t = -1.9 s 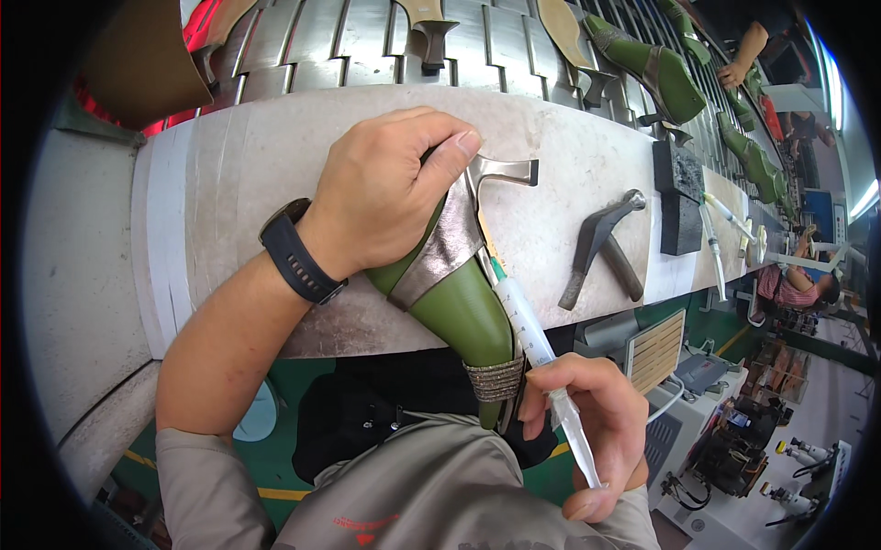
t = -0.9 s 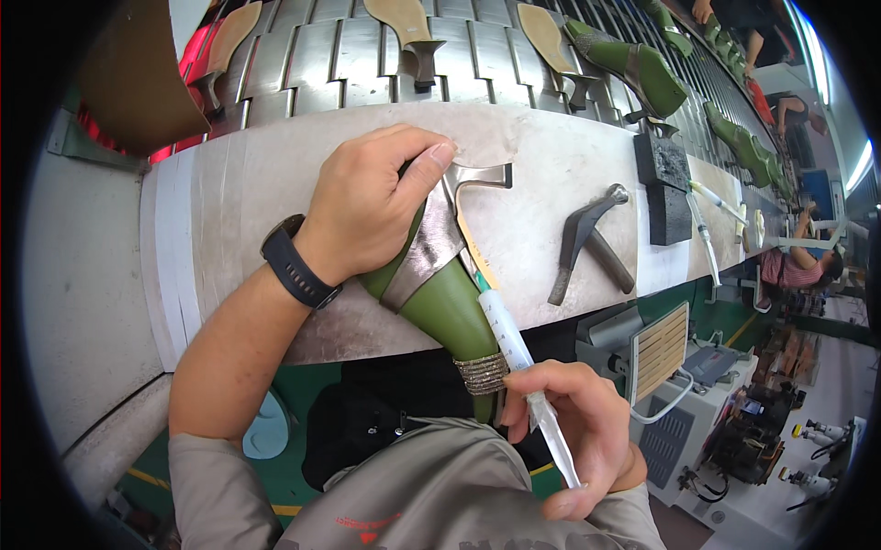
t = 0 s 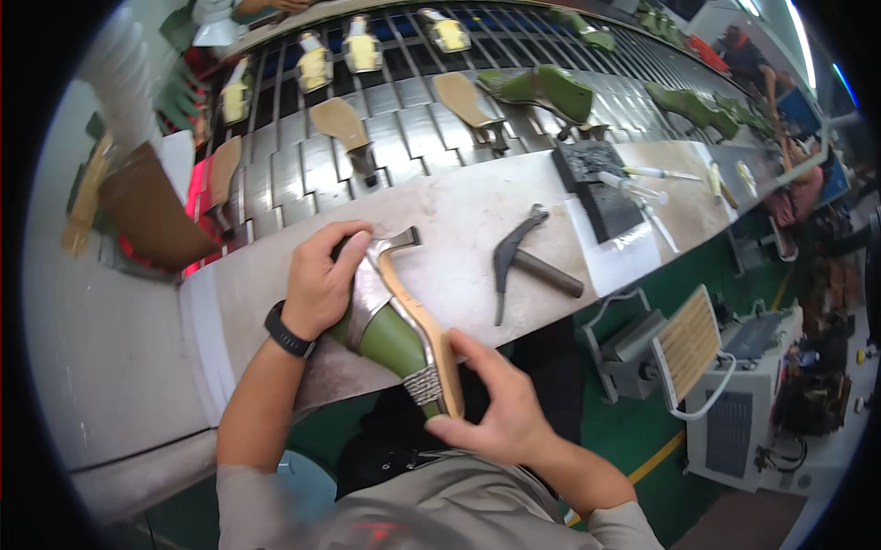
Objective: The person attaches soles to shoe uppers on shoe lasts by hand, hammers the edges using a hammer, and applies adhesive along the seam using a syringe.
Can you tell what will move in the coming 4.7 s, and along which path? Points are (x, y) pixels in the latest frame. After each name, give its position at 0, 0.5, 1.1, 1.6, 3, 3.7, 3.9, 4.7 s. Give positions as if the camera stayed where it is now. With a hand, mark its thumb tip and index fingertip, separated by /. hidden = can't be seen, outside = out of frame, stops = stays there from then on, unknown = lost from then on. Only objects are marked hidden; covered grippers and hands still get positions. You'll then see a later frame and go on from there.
green last with assembled metallic heeled sandal: (392, 327) (293, 359) (163, 340) stops
green last with metallic upper and glued underside: (446, 32) (446, 32) (446, 32) (441, 26) (200, 363) (286, 267) (291, 274) (300, 283)
tan sole with metallic heel: hidden hidden hidden (562, 104) (430, 256) (432, 244) (432, 241) (425, 245)
left hand: (362, 233)/(367, 228) (280, 371)/(269, 330) (209, 317)/(151, 271) (466, 41)/(416, 25) (148, 316)/(164, 239) (246, 202)/(299, 176) (255, 209)/(305, 189) (280, 210)/(313, 204)
right hand: (436, 417)/(459, 328) (374, 457)/(361, 398) (622, 98)/(625, 85) (589, 144)/(596, 137) (468, 251)/(461, 224) (422, 271)/(431, 292) (425, 274)/(434, 295) (434, 279)/(439, 296)

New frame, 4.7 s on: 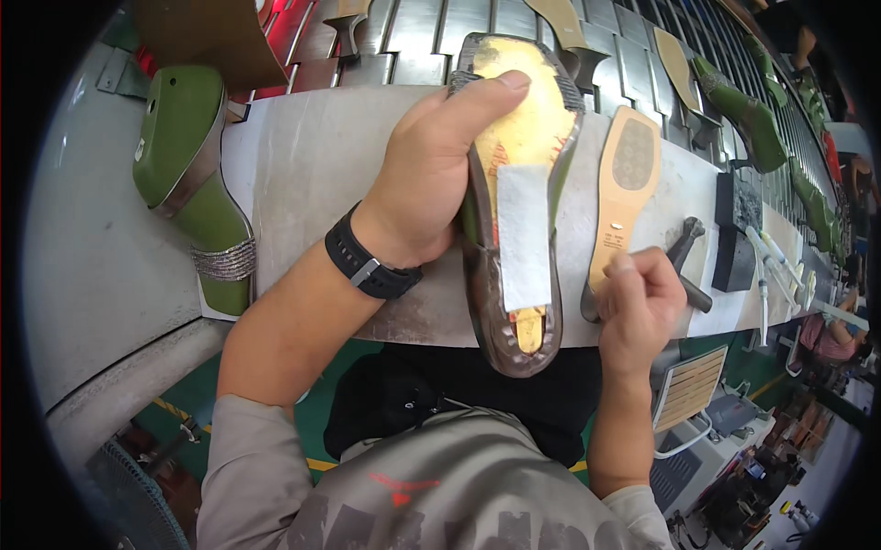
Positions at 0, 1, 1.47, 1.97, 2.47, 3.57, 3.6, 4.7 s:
green last with metallic upper and glued underside: (518, 199) (558, 265) outside outside outside (627, 424) (627, 415) outside
tan sole with metallic heel: (619, 206) (618, 324) (570, 448) (568, 498) (570, 497) (681, 408) (683, 404) (456, 535)
left hand: (516, 70)/(551, 89) (453, 200)/(546, 75) (643, 529)/(716, 179) outside/(706, 419) outside/(704, 443) (847, 295)/(796, 210) (845, 291)/(795, 199) outside
right hand: (618, 253)/(614, 273) (589, 349)/(570, 331) (548, 497)/(499, 492) (527, 513)/(497, 502) (525, 514)/(497, 501) (707, 412)/(627, 375) (713, 399)/(633, 372) (468, 524)/(495, 514)

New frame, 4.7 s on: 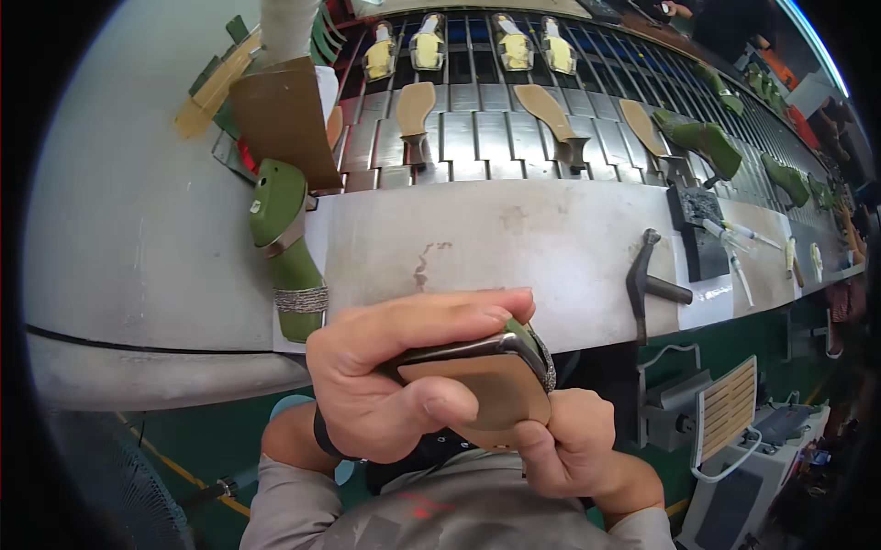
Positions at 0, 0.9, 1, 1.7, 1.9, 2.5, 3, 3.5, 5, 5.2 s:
green last with metallic upper and glued underside: (475, 364) (471, 332) (474, 330) (514, 276) (508, 276) (588, 318) (527, 325) (520, 309) (535, 298) (530, 297)
tan sole with metallic heel: (489, 396) (442, 370) (445, 365) (552, 268) (544, 266) (594, 294) (548, 340) (533, 327) (567, 293) (561, 295)
left hand: (453, 406)/(491, 309) (466, 296)/(429, 258) (462, 281)/(430, 247) (563, 125)/(569, 120) (557, 127)/(566, 122) (464, 222)/(518, 239) (543, 216)/(563, 248) (516, 210)/(560, 256) (575, 187)/(568, 206) (572, 188)/(566, 208)
right hand: (501, 422)/(524, 431) (479, 392)/(493, 397) (478, 387)/(496, 393) (577, 295)/(554, 312) (564, 296)/(549, 312) (691, 288)/(672, 267) (563, 325)/(585, 261) (550, 315)/(552, 284) (558, 224)/(591, 224) (550, 244)/(569, 229)

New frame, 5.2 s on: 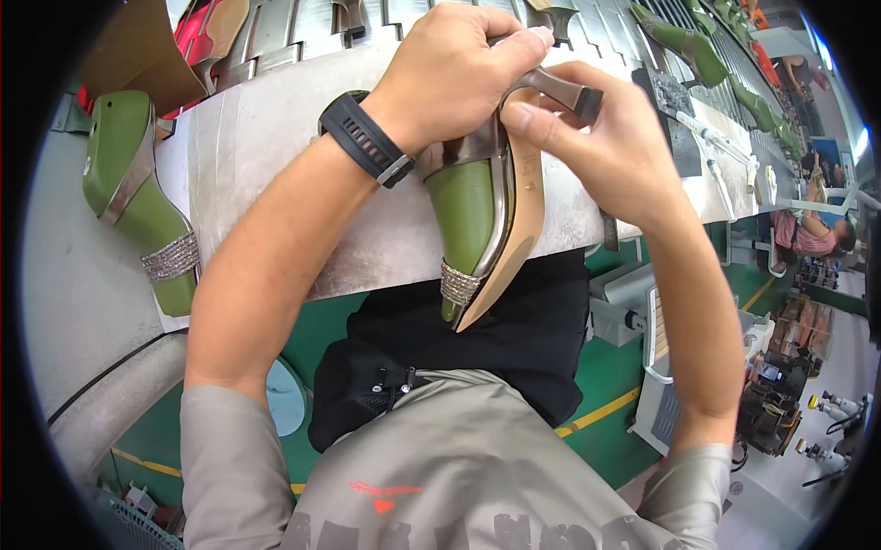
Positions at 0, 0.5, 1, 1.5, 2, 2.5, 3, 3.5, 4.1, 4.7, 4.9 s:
green last with metallic upper and glued underside: (478, 190) (482, 193) (476, 194) (473, 184) (455, 171) (445, 171) (461, 177) (463, 173) (458, 168) (493, 146) (491, 144)
tan sole with metallic heel: (523, 186) (526, 192) (522, 195) (513, 182) (456, 204) (449, 207) (461, 215) (462, 215) (464, 220) (515, 173) (519, 166)
cobbler's hammer: (608, 220) (608, 220) (608, 220) (608, 220) (608, 220) (608, 220) (608, 220) (608, 220) (608, 220) (607, 173) (606, 172)
left hand: (543, 39)/(527, 67) (543, 38)/(521, 67) (541, 36)/(523, 63) outside/(470, 18) (435, 248)/(423, 151) (445, 254)/(428, 162) (458, 256)/(451, 154) (449, 252)/(464, 165) (445, 254)/(465, 177) (498, 177)/(489, 90) (497, 167)/(481, 96)
right hand: (509, 112)/(531, 96) (519, 144)/(542, 158) (512, 166)/(538, 163) (482, 110)/(515, 100) (467, 205)/(483, 126) (446, 209)/(467, 132) (465, 214)/(479, 132) (464, 224)/(477, 137) (475, 224)/(480, 146) (626, 172)/(629, 137) (619, 183)/(611, 143)

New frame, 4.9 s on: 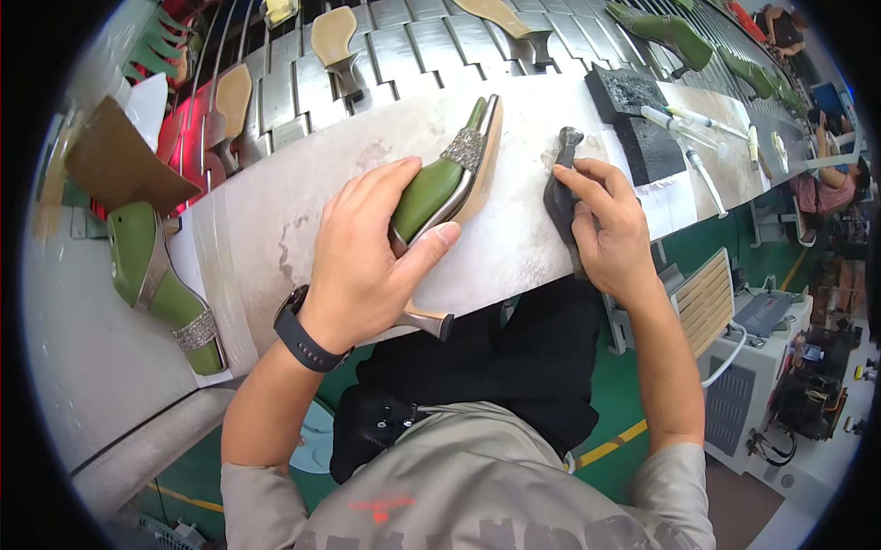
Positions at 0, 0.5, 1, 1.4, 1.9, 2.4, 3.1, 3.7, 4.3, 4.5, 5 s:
green last with metallic upper and glued underside: (429, 206) (438, 199) (444, 198) (449, 202) (449, 202) (421, 214) (416, 217) (437, 224) (364, 128) (383, 224) (394, 280)
tan sole with metallic heel: (461, 220) (470, 202) (472, 199) (471, 207) (472, 200) (444, 239) (437, 245) (453, 243) (411, 125) (444, 220) (493, 292)
cobbler's hammer: (562, 199) (610, 184) (570, 82) (563, 155) (525, 260) (470, 313) (448, 337) (549, 191) (577, 155) (587, 213) (688, 523)
left hand: (438, 227)/(412, 161) (458, 228)/(448, 118) (455, 244)/(453, 120) (460, 236)/(453, 118) (460, 239)/(447, 115) (417, 215)/(421, 157) (417, 215)/(415, 160) (460, 230)/(441, 139) (419, 186)/(349, 30) (466, 268)/(449, 53) (497, 311)/(511, 163)
right hand: (586, 204)/(566, 166) (560, 199)/(562, 155) (534, 92)/(521, 93) (523, 187)/(516, 160) (477, 265)/(486, 217) (443, 314)/(446, 268) (425, 328)/(424, 290) (551, 184)/(548, 151) (549, 126)/(538, 128) (553, 194)/(547, 170) outside/(660, 386)

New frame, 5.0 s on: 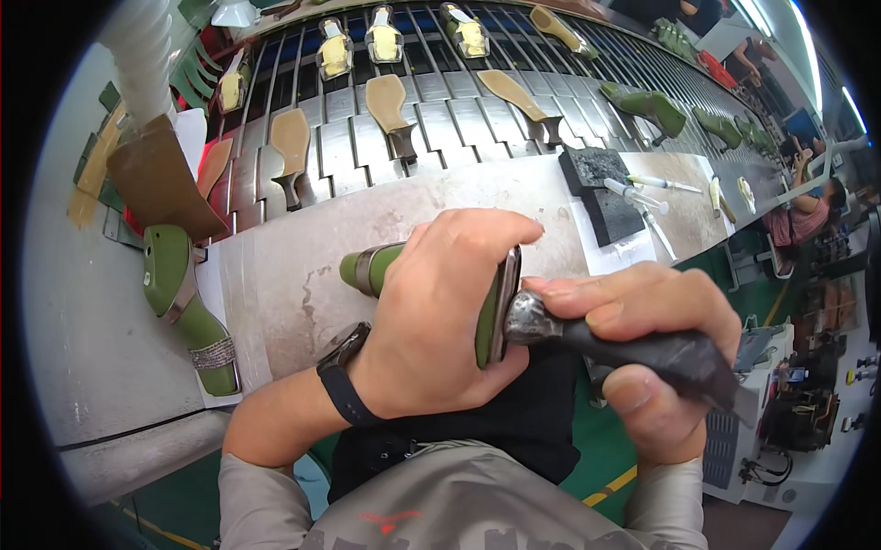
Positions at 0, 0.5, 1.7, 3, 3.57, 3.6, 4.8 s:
green last with metallic upper and glued underside: (454, 289) (389, 322) (380, 305) (389, 309) (390, 316) (387, 315) (374, 304)
tan sole with metallic heel: (515, 296) (432, 325) (418, 304) (425, 304) (431, 310) (429, 309) (411, 300)
cobbler's hammer: (640, 351) (549, 427) (499, 348) (494, 288) (445, 232) (442, 228) (489, 315)
left hand: (512, 317)/(530, 220) (464, 383)/(437, 356) (420, 361)/(415, 347) (446, 383)/(414, 357) (434, 387)/(428, 371) (433, 386)/(427, 369) (426, 368)/(404, 346)
right hand: (619, 414)/(610, 312) (508, 441)/(501, 399) (472, 366)/(465, 333) (466, 303)/(458, 291) (418, 247)/(420, 241) (415, 242)/(416, 239) (462, 324)/(460, 308)

